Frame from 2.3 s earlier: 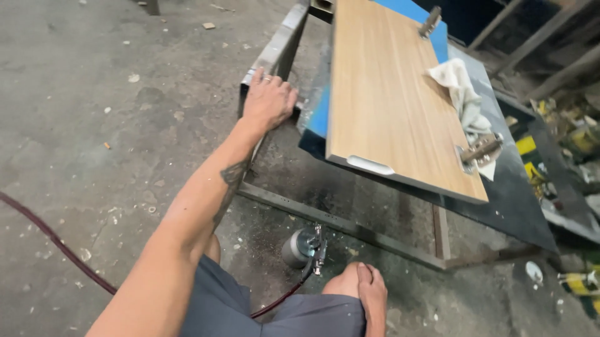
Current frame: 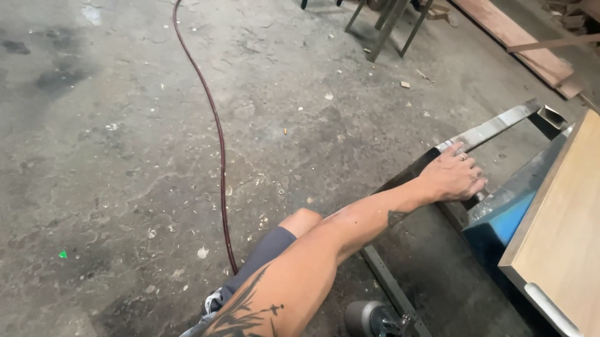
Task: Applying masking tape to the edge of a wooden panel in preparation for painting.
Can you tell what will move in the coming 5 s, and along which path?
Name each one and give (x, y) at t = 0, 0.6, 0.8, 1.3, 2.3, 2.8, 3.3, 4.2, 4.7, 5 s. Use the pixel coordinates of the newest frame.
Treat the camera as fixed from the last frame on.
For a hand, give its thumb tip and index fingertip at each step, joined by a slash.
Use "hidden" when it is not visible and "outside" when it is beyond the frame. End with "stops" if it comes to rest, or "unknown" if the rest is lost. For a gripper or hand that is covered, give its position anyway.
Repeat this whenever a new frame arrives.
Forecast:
left hand: (486, 181)/(476, 175) (467, 186)/(463, 188) (482, 184)/(470, 185) (483, 184)/(469, 180) (468, 186)/(461, 186) (477, 186)/(464, 178) (472, 189)/(462, 186) (474, 187)/(461, 187) (473, 184)/(457, 183) (474, 184)/(456, 183)

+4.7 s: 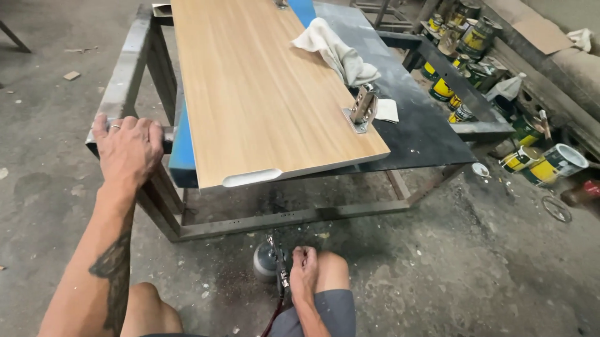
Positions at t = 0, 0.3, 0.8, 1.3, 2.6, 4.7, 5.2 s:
right hand: (298, 250)/(296, 254) (297, 249)/(295, 253) (296, 249)/(293, 253) (296, 250)/(291, 255) (328, 246)/(329, 243) unknown

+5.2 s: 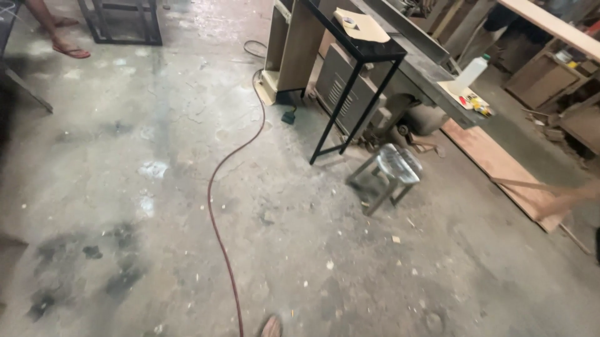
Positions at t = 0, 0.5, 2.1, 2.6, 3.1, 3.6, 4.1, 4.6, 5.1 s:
roll of masking tape: (349, 22) (349, 22) (375, 9) (360, 5) (379, 43) (332, 161) (335, 273) outside outside
torn sheet of brown paper: (362, 26) (362, 26) outside outside outside (391, 19) (448, 144) outside outside
small dark sandpaper square: (355, 27) (355, 27) (354, 6) (350, 15) hidden hidden hidden hidden hidden

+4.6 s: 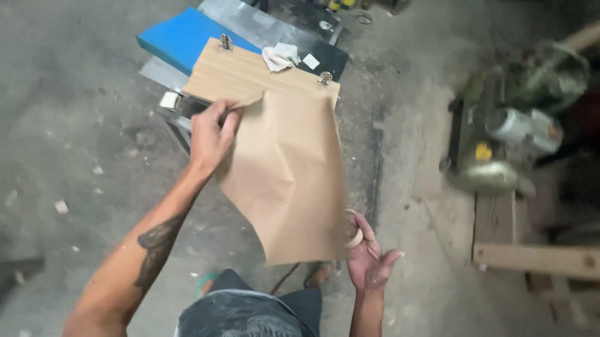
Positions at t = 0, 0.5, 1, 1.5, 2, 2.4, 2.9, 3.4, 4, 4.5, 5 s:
roll of masking tape: (351, 229) (384, 142) (369, 84) (340, 106) (346, 88) (346, 75) (344, 56) (349, 77) (360, 89) (353, 108) (337, 104)
torn sheet of brown paper: (286, 173) (341, 142) (320, 65) (296, 89) (295, 92) (293, 86) (286, 75) (282, 80) stops
left hand: (236, 110)/(241, 103) (304, 113)/(306, 110) (289, 48)/(287, 39) (314, 109)/(299, 126) (316, 131)/(308, 135) (309, 126)/(306, 127) (289, 114)/(286, 117) (350, 81)/(342, 79) (352, 93)/(348, 93) (349, 111)/(348, 111) (333, 122)/(329, 124)
right hand: (405, 257)/(356, 215) (373, 142)/(368, 138) (358, 78)/(367, 80) (330, 98)/(332, 101) (337, 80)/(340, 82) (338, 68)/(338, 69) (337, 48)/(333, 49) (360, 80)/(348, 73) (372, 89)/(372, 88) (356, 106)/(347, 112) (330, 113)/(331, 114)

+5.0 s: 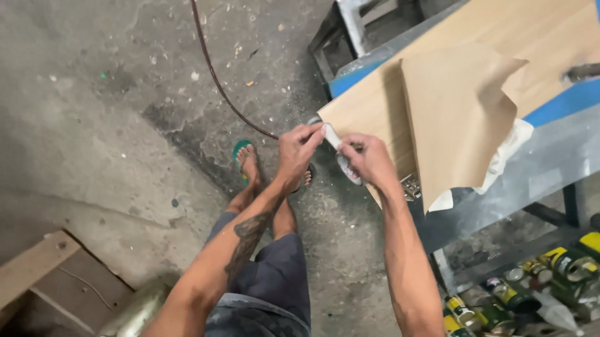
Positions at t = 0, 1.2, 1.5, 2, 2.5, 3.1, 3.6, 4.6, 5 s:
roll of masking tape: (348, 166) (367, 192) (364, 188) (360, 186) stops
left hand: (323, 131)/(325, 123) (346, 161)/(342, 156) (343, 153)/(340, 150) (339, 159)/(337, 153) stops
right hand: (342, 147)/(338, 147) (354, 165)/(358, 169) (343, 160)/(349, 166) (338, 155)/(347, 163) stops

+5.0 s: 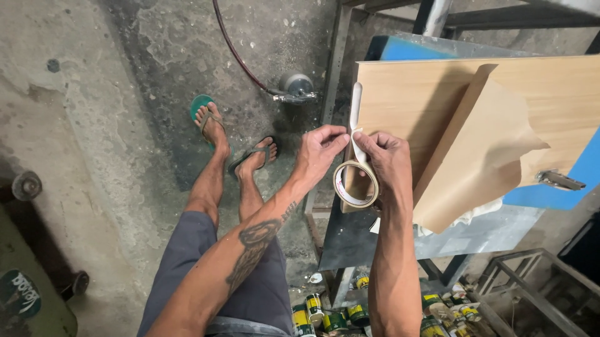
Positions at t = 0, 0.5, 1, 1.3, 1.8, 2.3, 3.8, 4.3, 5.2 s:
roll of masking tape: (356, 183) (355, 182) (356, 181) (355, 181) (354, 181) (353, 181) (348, 186) (346, 187) (358, 228)
left hand: (348, 136)/(347, 129) (349, 138)/(347, 130) (347, 138)/(347, 131) (345, 139)/(345, 130) (346, 139)/(346, 131) (349, 134)/(346, 130) (356, 131)/(351, 129) (357, 145)/(353, 143) (357, 144)/(351, 143)
right hand: (353, 135)/(360, 151) (356, 133)/(362, 150) (357, 134)/(362, 150) (356, 133)/(362, 150) (358, 132)/(363, 149) (357, 133)/(362, 151) (349, 150)/(363, 156) (356, 155)/(368, 153) (366, 219)/(362, 224)

